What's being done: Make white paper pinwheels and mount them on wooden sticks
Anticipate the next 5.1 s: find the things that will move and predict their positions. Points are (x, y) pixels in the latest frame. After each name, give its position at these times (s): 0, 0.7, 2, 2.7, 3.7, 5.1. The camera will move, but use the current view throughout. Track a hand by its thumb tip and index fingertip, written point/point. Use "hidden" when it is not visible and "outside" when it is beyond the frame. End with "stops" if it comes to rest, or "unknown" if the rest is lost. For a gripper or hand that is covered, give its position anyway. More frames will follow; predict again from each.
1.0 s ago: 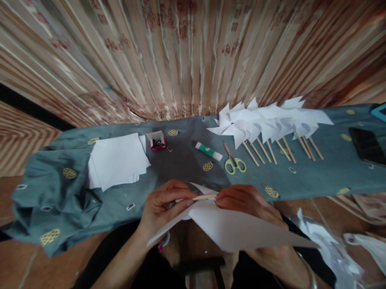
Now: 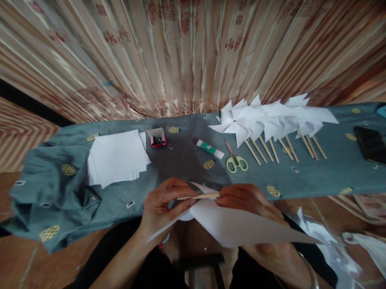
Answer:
wooden stick: (195, 197) (196, 198) (202, 196) (202, 198) (204, 198) (205, 197)
left hand: (198, 200)/(199, 196) (198, 200)/(199, 197) (199, 200)/(205, 194) (198, 201)/(206, 194) (199, 201)/(207, 196) (202, 198)/(209, 197)

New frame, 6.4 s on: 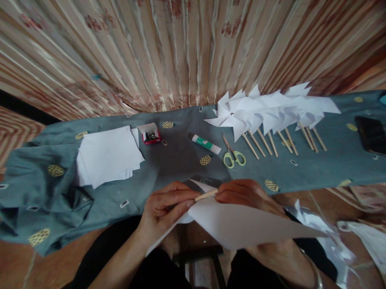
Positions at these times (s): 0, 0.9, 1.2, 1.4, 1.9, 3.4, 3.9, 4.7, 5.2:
white paper pinwheel: (217, 218) (225, 228) (218, 229) (226, 234) (214, 197) (182, 201) stops
wooden stick: (200, 198) (202, 211) (196, 215) (197, 217) (129, 239) (179, 259) (181, 259) (182, 256) (183, 255)
left hand: (194, 201)/(203, 196) (189, 225)/(203, 212) (183, 231)/(201, 215) (185, 230)/(202, 219) (182, 208)/(196, 204) (187, 226)/(183, 229) (188, 223)/(185, 227) (184, 224)/(186, 223) (186, 223)/(188, 229)
right hand: (226, 215)/(218, 202) (253, 218)/(228, 216) unknown

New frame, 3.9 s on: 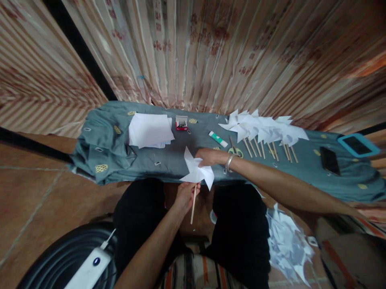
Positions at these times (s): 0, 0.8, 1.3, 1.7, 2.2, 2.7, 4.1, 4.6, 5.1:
white paper pinwheel: (198, 169) (198, 169) (197, 169) (196, 168) (196, 172) (197, 172) (198, 171) (196, 171) (197, 158)
wooden stick: (194, 201) (195, 200) (195, 199) (195, 198) (195, 198) (196, 198) (197, 197) (196, 197) (195, 191)
left hand: (202, 181)/(199, 183) (200, 179)/(199, 182) (201, 180)/(201, 185) (201, 178)/(200, 184) (201, 178)/(200, 183) (201, 177)/(201, 184) (200, 178)/(201, 184) (201, 176)/(201, 182) (201, 171)/(201, 178)
right hand: (200, 166)/(198, 165) (200, 166)/(199, 165) (200, 166)/(200, 165) (190, 152)/(191, 145) (172, 163)/(173, 148) (172, 163)/(173, 149) (171, 164)/(173, 150) (176, 152)/(175, 144) (207, 132)/(200, 126)

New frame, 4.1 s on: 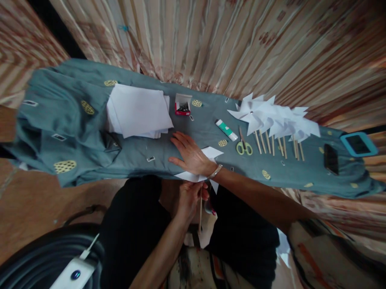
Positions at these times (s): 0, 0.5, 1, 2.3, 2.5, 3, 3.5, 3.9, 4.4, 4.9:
white paper pinwheel: (202, 171) (200, 171) (205, 156) (218, 95) (218, 95) (234, 104) (235, 103) (240, 112) (235, 105) (235, 104)
wooden stick: (201, 204) (200, 205) (201, 200) (212, 130) (212, 130) (220, 137) (219, 143) (218, 147) (218, 139) (220, 136)
left hand: (206, 181)/(206, 186) (208, 179)/(205, 184) (211, 174)/(208, 182) (213, 135)/(213, 129) (213, 134)/(212, 130) (222, 139)/(220, 135) (222, 138)/(220, 134) (223, 143)/(222, 139) (221, 139)/(219, 135) (221, 138)/(219, 134)
right hand: (168, 160)/(170, 141) (176, 146)/(173, 133) (228, 123)/(213, 112) (207, 140)/(203, 144) (211, 140)/(208, 141) (246, 126)/(239, 123) (239, 130)/(233, 137) (262, 121)/(260, 113) (251, 126)/(241, 132) (232, 135)/(226, 143)

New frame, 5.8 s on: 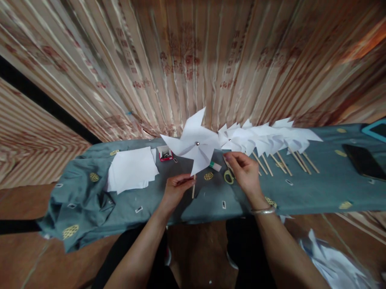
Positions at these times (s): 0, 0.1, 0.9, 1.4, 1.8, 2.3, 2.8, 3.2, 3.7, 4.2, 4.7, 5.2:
white paper pinwheel: (197, 144) (203, 146) (199, 144) (198, 144) (200, 145) (204, 148) (203, 148) (201, 146) (202, 146) (202, 147) (203, 148) (205, 150)
left hand: (197, 181)/(195, 177) (199, 184)/(197, 179) (198, 181)/(195, 177) (197, 180)/(196, 177) (198, 182)/(197, 177) (200, 185)/(198, 181) (199, 185)/(197, 181) (198, 184)/(196, 180) (198, 184)/(197, 180) (199, 184)/(199, 179) (199, 186)/(198, 182) (199, 188)/(199, 185)
right hand: (224, 157)/(222, 158) (229, 153)/(228, 149) (217, 161)/(218, 157) (208, 167)/(210, 161) (201, 171)/(204, 173) (228, 154)/(229, 149) (225, 158)/(227, 150) (217, 163)/(219, 155) (207, 168)/(209, 163) (202, 170)/(202, 169) (226, 157)/(223, 161) (224, 158)/(223, 153)

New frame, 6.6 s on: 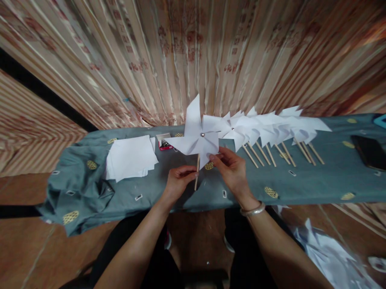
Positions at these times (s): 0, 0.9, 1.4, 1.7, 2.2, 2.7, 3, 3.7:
white paper pinwheel: (202, 135) (191, 121) (194, 121) (203, 127) (209, 129) (209, 129) (209, 131) (211, 136)
wooden stick: (198, 166) (198, 155) (201, 154) (206, 159) (210, 162) (209, 165) (207, 166) (205, 174)
left hand: (200, 174)/(198, 170) (201, 163)/(199, 159) (205, 161)/(202, 158) (210, 166)/(207, 164) (213, 169)/(211, 166) (212, 168)/(210, 165) (211, 171)/(208, 167) (208, 175)/(206, 172)
right hand: (209, 156)/(210, 149) (198, 167)/(199, 166) (205, 162)/(206, 161) (223, 145)/(225, 140) (223, 144)/(224, 141) (211, 150)/(213, 146) (233, 139)/(228, 143) (235, 137)/(238, 131)

